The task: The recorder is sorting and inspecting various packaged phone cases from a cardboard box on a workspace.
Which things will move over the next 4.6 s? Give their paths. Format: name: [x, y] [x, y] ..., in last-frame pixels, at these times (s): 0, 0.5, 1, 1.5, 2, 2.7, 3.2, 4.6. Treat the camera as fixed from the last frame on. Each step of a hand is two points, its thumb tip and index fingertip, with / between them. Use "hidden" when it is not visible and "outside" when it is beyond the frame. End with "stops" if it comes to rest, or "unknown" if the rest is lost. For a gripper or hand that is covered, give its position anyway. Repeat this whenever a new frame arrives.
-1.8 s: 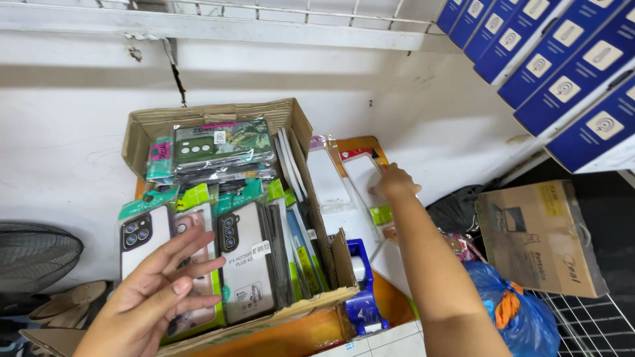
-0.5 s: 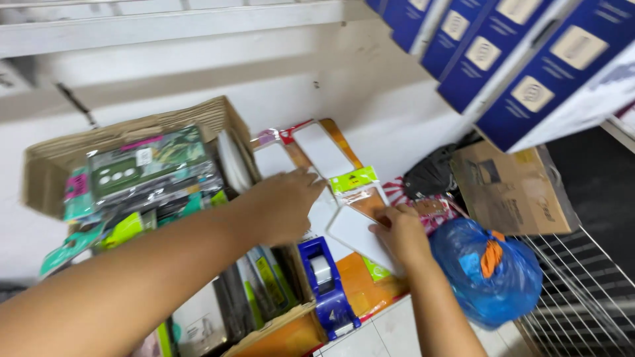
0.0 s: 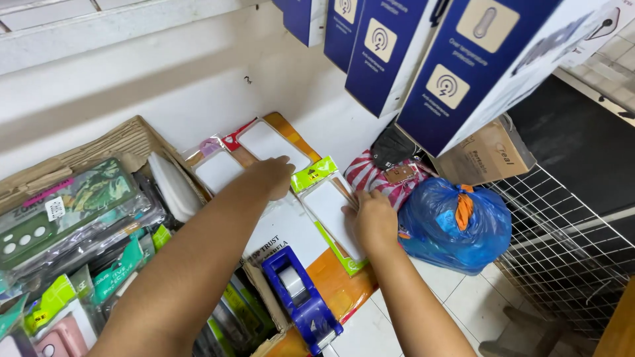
clear phone case with white insert: [332, 216] [351, 239] [355, 236] [355, 238] [352, 234] [335, 255] stops
white phone case with red-topped packaging: [272, 147] [269, 148] [267, 148] [268, 147] [267, 147] [241, 168] stops
black-rimmed phone case: [126, 305] [126, 305] [126, 305] [126, 305] [126, 305] [126, 305] [172, 281] [76, 297]
clear Mobius bag with teal header: [124, 273] [124, 273] [124, 273] [124, 273] [124, 273] [124, 273] [143, 294] outside
left hand: [278, 183]/[288, 173] [277, 187]/[288, 172] [294, 182]/[283, 169] [296, 192]/[283, 167] [293, 199]/[284, 168] [173, 206]/[161, 187] outside outside
right hand: [345, 210]/[361, 191] [350, 222]/[360, 216] [359, 222]/[369, 214] [362, 223]/[373, 217] [359, 220]/[370, 211] [274, 213]/[272, 188] [147, 292]/[178, 257] outside

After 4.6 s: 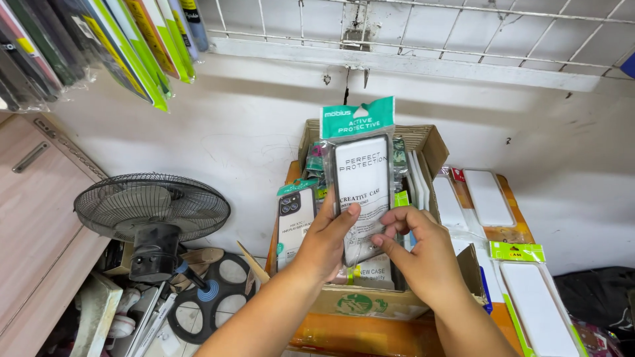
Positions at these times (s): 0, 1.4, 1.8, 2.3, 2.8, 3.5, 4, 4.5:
black-rimmed phone case: [363, 198] [338, 197] [386, 222] [354, 162] [335, 195] [370, 232] [385, 240] [385, 241]
clear Mobius bag with teal header: [361, 178] [303, 167] [171, 152] [333, 192] [339, 204] [350, 233] [361, 235] [367, 244]
white foam insert: [363, 198] [337, 196] [385, 221] [353, 161] [334, 194] [368, 232] [384, 239] [386, 238]
left hand: [357, 208]/[358, 177] [329, 231]/[352, 155] [188, 199]/[194, 117] [326, 230]/[344, 166] [326, 224]/[351, 156] [354, 241]/[366, 188] [370, 262]/[378, 196] [373, 262]/[389, 198]
right hand: [376, 240]/[386, 229] [405, 242]/[396, 235] [452, 233]/[449, 239] [421, 204]/[409, 198] [383, 249]/[383, 262] [363, 300]/[386, 206] [360, 306]/[402, 200] [365, 291]/[401, 201]

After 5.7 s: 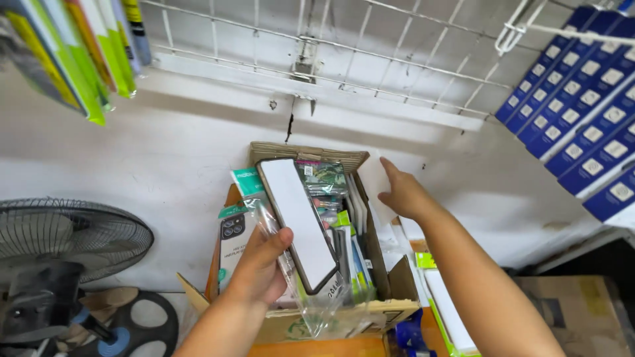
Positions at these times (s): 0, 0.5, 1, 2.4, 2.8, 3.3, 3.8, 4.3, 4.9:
black-rimmed phone case: [298, 224] [264, 228] [273, 230] [276, 232] [286, 230] [507, 232] [461, 288] [446, 280] [446, 280]
clear Mobius bag with teal header: [286, 248] [253, 251] [262, 253] [262, 230] [279, 232] [514, 229] [465, 280] [448, 265] [448, 265]
white foam insert: [375, 190] [360, 182] [351, 194] hidden hidden hidden hidden hidden hidden
left hand: [284, 232]/[295, 201] [276, 232]/[281, 200] [270, 236]/[280, 200] [254, 213]/[276, 187] [285, 209]/[287, 182] [268, 200]/[292, 182] [274, 204]/[295, 196] [261, 213]/[288, 205] [174, 221]/[205, 202]
right hand: [379, 195]/[381, 155] [368, 194]/[368, 159] [348, 190]/[356, 174] [292, 243]/[310, 174] [315, 238]/[313, 209] [482, 257]/[481, 238] [453, 309]/[460, 293] [488, 276]/[502, 269] [270, 247]/[295, 236]

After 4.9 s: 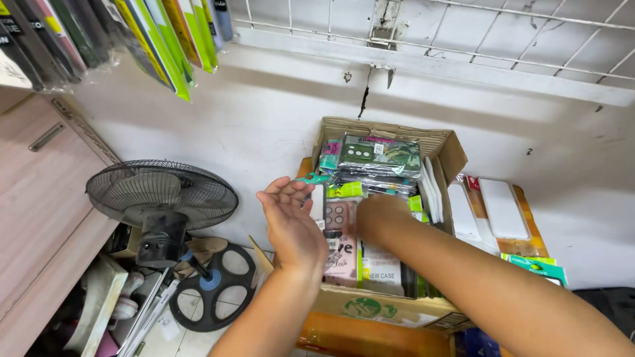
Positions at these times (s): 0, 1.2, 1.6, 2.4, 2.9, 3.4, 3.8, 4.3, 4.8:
pink phone case: [339, 241] [418, 189] [359, 200] [356, 198] [357, 199] [355, 200] [353, 197] [338, 191] [342, 197]
clear CASE bag with lime-green header: [341, 234] [419, 175] [354, 189] [349, 186] [351, 185] [347, 186] [345, 184] [328, 178] [329, 180]
white foam insert: hidden hidden [359, 200] [356, 198] [357, 199] [355, 200] [353, 197] [338, 191] [343, 197]
packaged dark-rimmed phone case with teal header: [314, 210] [352, 231] hidden hidden hidden hidden hidden hidden hidden
left hand: [259, 197]/[287, 182] [357, 192]/[369, 194] [318, 178]/[375, 175] [313, 185]/[381, 180] [316, 187]/[378, 180] [313, 186]/[378, 180] [312, 181]/[373, 176] [285, 174]/[345, 153] [297, 192]/[353, 159]
right hand: [343, 233]/[370, 226] [426, 167]/[439, 176] [406, 211]/[402, 193] [401, 257]/[400, 245] [389, 263]/[393, 249] [382, 269]/[380, 248] [390, 265]/[385, 255] [392, 265]/[396, 260] [396, 257]/[398, 243]

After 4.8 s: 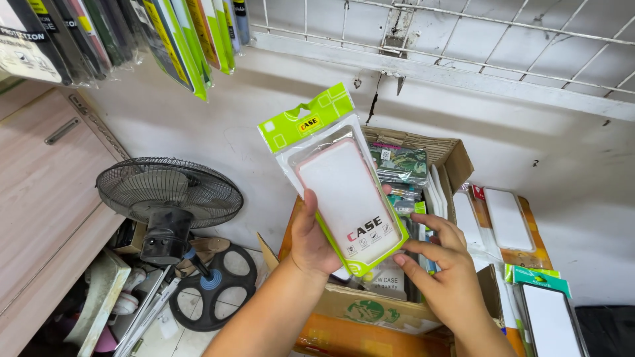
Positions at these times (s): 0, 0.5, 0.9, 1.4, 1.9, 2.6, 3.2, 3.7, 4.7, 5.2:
pink phone case: [347, 199] [350, 195] [371, 213] [474, 186] [398, 186] [386, 193] [389, 196] [390, 195] [390, 201] [420, 177]
clear CASE bag with lime-green header: [334, 181] [333, 177] [318, 176] [291, 176] [368, 195] [376, 195] [380, 198] [379, 194] [384, 200] [366, 198]
white foam insert: [347, 199] [350, 195] [371, 214] [476, 187] [399, 187] [388, 194] [391, 197] [394, 196] [394, 202] [450, 173]
left hand: [303, 193]/[359, 161] [303, 186]/[359, 161] [290, 175]/[319, 149] [267, 183]/[274, 160] [388, 223]/[375, 165] [393, 238]/[394, 199] [399, 245]/[405, 209] [404, 243]/[407, 205] [403, 247]/[410, 221] [378, 234]/[369, 171]
right hand: [399, 260]/[401, 246] [404, 255]/[400, 245] [435, 235]/[426, 235] [513, 237]/[508, 227] [448, 233]/[448, 215] [406, 247]/[436, 213] [404, 243]/[422, 219] [403, 240]/[433, 208] [401, 244]/[419, 217] [463, 210]/[476, 198]

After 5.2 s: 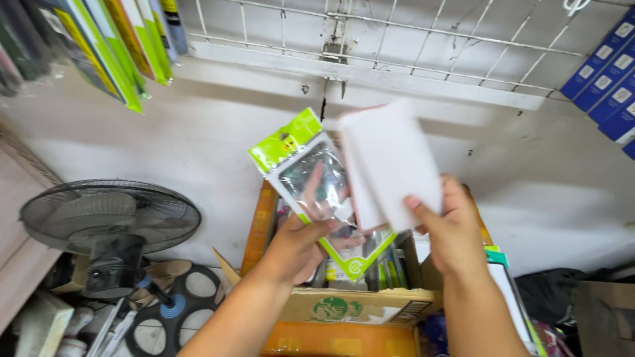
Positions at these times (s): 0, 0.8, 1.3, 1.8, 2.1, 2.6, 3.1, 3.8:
pink phone case: [372, 171] [417, 204] [448, 226] [448, 226] [451, 225] [410, 187] [347, 209] [474, 207]
clear CASE bag with lime-green header: [322, 193] [325, 204] [322, 203] [320, 201] [325, 200] [331, 217] [317, 203] [457, 203]
white foam insert: [397, 165] [409, 175] [396, 181] [396, 187] stops
left hand: [335, 227]/[324, 168] [329, 224]/[316, 179] [326, 225]/[316, 179] [321, 225]/[315, 181] [323, 224]/[316, 179] [332, 227]/[318, 188] [329, 240]/[330, 208] [332, 239]/[329, 203]
right hand: [411, 197]/[421, 185] [416, 187]/[429, 177] [399, 196]/[403, 190] [449, 225]/[439, 219] [454, 220]/[448, 220] [424, 191]/[395, 176] [350, 200]/[364, 150] [471, 210]/[470, 201]

